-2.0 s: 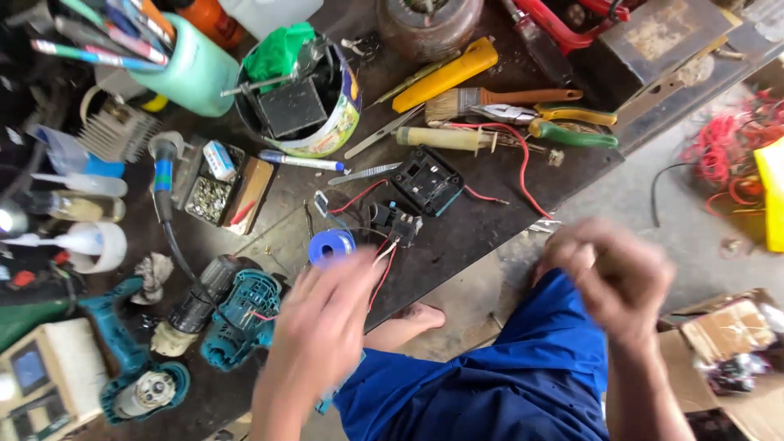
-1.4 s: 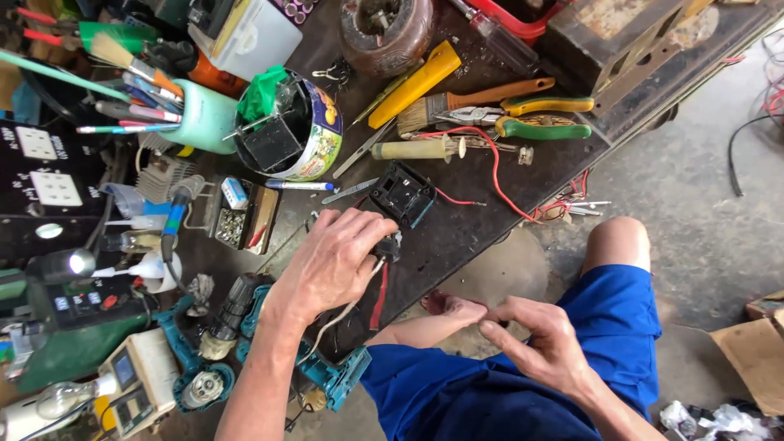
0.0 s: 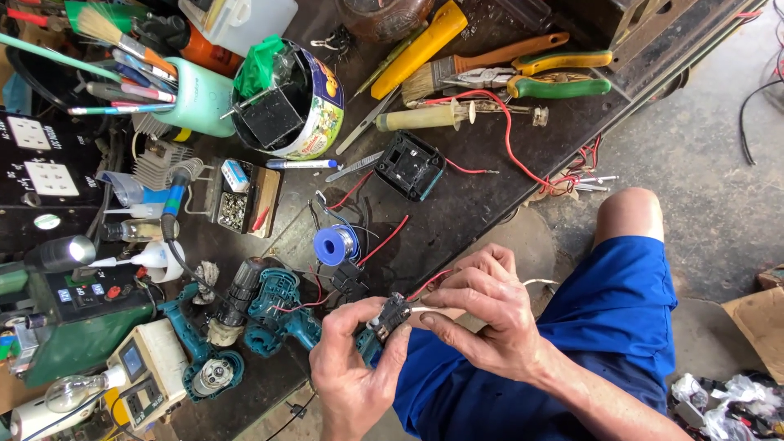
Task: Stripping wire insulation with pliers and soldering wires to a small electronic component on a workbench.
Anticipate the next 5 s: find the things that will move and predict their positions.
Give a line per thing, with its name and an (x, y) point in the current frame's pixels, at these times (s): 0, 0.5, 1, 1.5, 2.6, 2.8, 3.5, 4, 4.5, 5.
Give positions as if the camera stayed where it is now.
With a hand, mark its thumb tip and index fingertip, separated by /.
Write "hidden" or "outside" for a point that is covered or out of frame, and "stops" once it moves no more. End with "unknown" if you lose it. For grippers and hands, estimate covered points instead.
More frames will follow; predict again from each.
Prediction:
black trigger switch with red and white wires: (391, 315) (385, 327) (382, 341) (380, 340) (381, 333) (379, 334) (383, 334) (400, 334) (387, 325) (396, 317)
pliers with green and yellow handles: (527, 77) (527, 77) (527, 77) (527, 77) (527, 77) (527, 77) (527, 77) (527, 77) (531, 59) (527, 371)
left hand: (405, 329)/(379, 308) (399, 336)/(376, 332) (391, 350)/(366, 360) (393, 350)/(365, 353) (395, 342)/(370, 346) (390, 342)/(368, 344) (383, 346)/(375, 324) (384, 334)/(389, 315) (386, 345)/(377, 305) (398, 337)/(383, 304)
right hand: (422, 321)/(425, 300) (420, 331)/(418, 309) (415, 348)/(413, 335) (413, 340)/(409, 332) (405, 338)/(402, 327) (405, 337)/(400, 326) (511, 288)/(498, 279) (555, 121)/(555, 103) (542, 70)/(575, 56) (531, 397)/(549, 393)

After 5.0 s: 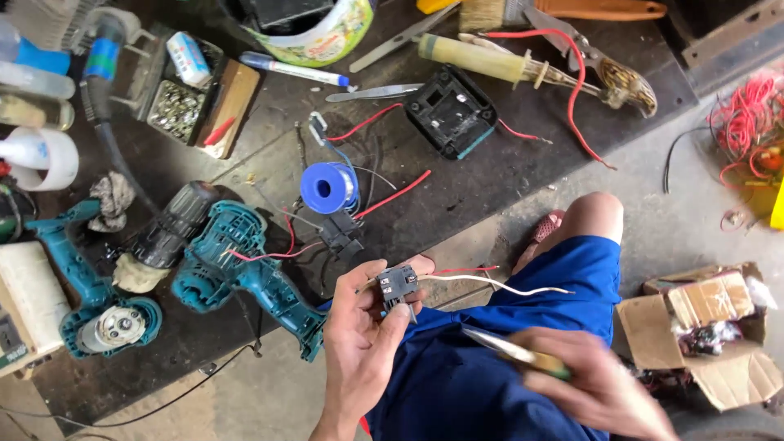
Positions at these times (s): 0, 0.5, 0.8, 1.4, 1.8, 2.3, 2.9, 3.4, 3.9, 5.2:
black trigger switch with red and white wires: (397, 284) (423, 291) (422, 291) (424, 294) (426, 300) (431, 308) (423, 308) (417, 304) (401, 294) (404, 306)
pliers with green and yellow handles: (527, 356) (491, 318) (491, 311) (496, 311) (499, 315) (500, 319) (497, 317) (494, 317) (492, 325) (483, 316)
left hand: (402, 308)/(386, 267) (431, 311)/(422, 279) (429, 311)/(419, 286) (426, 315)/(414, 290) (428, 321)/(419, 306) (427, 327)/(426, 322) (423, 326)/(423, 323) (420, 324)/(411, 314) (412, 315)/(392, 301) (425, 320)/(394, 325)
right hand: (528, 383)/(537, 378) (485, 339)/(494, 335) (485, 336)/(487, 312) (489, 335)/(496, 312) (499, 339)/(499, 314) (505, 335)/(503, 313) (502, 330)/(503, 313) (501, 332)/(505, 321) (505, 340)/(498, 325) (496, 331)/(487, 318)

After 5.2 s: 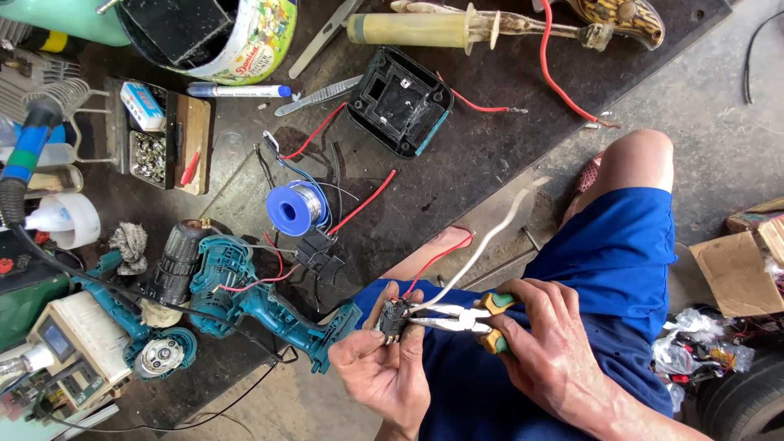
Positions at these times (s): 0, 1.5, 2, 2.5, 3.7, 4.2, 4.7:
black trigger switch with red and white wires: (392, 318) (397, 328) (394, 322) (396, 319) (396, 339) (393, 326) (396, 331)
pliers with green and yellow handles: (478, 321) (480, 332) (473, 328) (476, 327) (480, 341) (477, 330) (474, 326)
left hand: (417, 330)/(382, 341) (416, 340)/(383, 347) (415, 336)/(386, 343) (417, 333)/(385, 338) (412, 351)/(393, 355) (402, 336)/(387, 322) (406, 338)/(390, 312)
right hand: (503, 328)/(492, 315) (499, 337)/(489, 323) (485, 338)/(487, 323) (486, 340)/(490, 323) (501, 342)/(495, 326) (489, 335)/(492, 323) (476, 337)/(490, 320)

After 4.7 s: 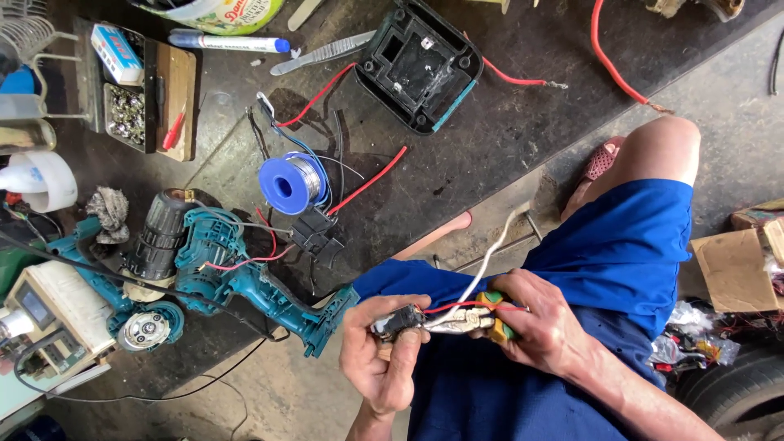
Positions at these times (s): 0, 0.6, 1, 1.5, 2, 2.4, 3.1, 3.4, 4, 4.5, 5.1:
black trigger switch with red and white wires: (397, 322) (394, 321) (391, 323) (394, 323) (401, 325) (406, 325) (411, 321) (413, 318) (411, 307) (396, 292) (403, 295)
pliers with green and yellow handles: (479, 318) (475, 310) (473, 311) (470, 311) (473, 310) (474, 308) (467, 309) (468, 311) (468, 311) (515, 315) (484, 266)
left hand: (407, 331)/(391, 302) (402, 325)/(389, 318) (395, 327)/(382, 322) (402, 326)/(384, 318) (406, 330)/(394, 317) (409, 326)/(400, 316) (412, 323)/(402, 313) (417, 320)/(406, 308) (418, 309)/(408, 298) (407, 311)/(382, 267) (412, 309)/(400, 270)
right hand: (481, 331)/(495, 313) (487, 320)/(482, 283) (490, 315)/(492, 292) (481, 328)/(472, 278) (495, 309)/(484, 282) (474, 311)/(478, 285) (474, 318)/(458, 293) (470, 317)/(461, 306) (471, 317)/(460, 304) (492, 331)/(479, 308) (456, 303)/(462, 303)

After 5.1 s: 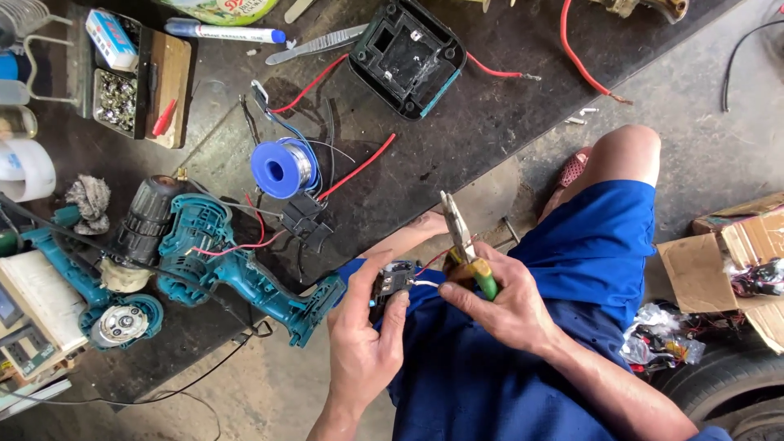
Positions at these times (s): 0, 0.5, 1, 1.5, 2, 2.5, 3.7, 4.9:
black trigger switch with red and white wires: (392, 282) (401, 275) (417, 278) (418, 198) (398, 186) (375, 174) stops
pliers with green and yellow handles: (469, 255) (451, 273) (461, 271) (513, 231) (494, 214) outside hidden outside
loose red wire: (566, 44) (566, 44) (566, 44) (566, 44) (566, 44) (566, 44) (582, 53) (520, 371)
left hand: (401, 292)/(390, 255) (408, 288)/(400, 246) (412, 295)/(413, 248) (398, 217)/(393, 198) (395, 207)/(377, 192) (388, 242)/(366, 229) (359, 321)/(357, 312) (505, 328)/(503, 297)
right hand: (442, 290)/(448, 290) (433, 283)/(442, 274) (439, 290)/(442, 281) (468, 273)/(478, 266) (458, 246)/(466, 258) (701, 150)/(696, 170) outside (459, 337)/(458, 335)

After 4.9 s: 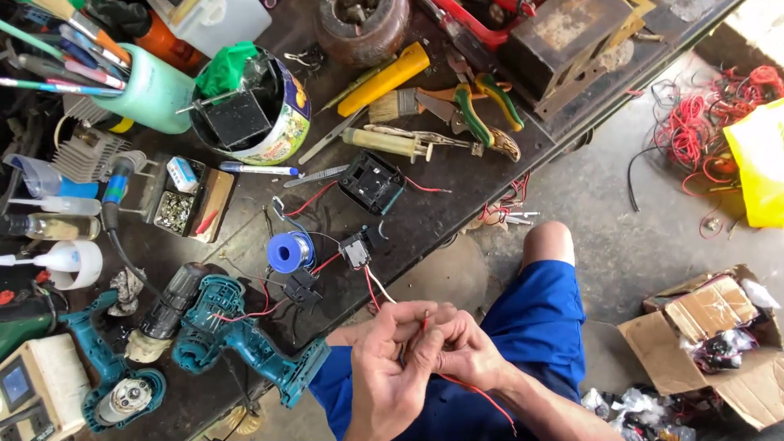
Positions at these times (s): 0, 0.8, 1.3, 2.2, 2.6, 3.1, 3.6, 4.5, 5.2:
loose red wire: (466, 385) (417, 376) (413, 353) (344, 284) (343, 355) (359, 362) outside outside hidden
left hand: (438, 328)/(438, 313) (415, 336)/(414, 331) (409, 359)/(412, 356) (343, 288)/(349, 270) (336, 307)/(339, 300) (342, 312)/(346, 305) (264, 398)/(280, 392) outside outside
right hand: (419, 362)/(420, 365) (431, 355)/(426, 346) (423, 353)/(421, 348) (428, 310)/(426, 300) (443, 304)/(441, 297) (438, 304)/(436, 299) (438, 282)/(435, 269) (102, 220)/(66, 191) (428, 199)/(422, 164)

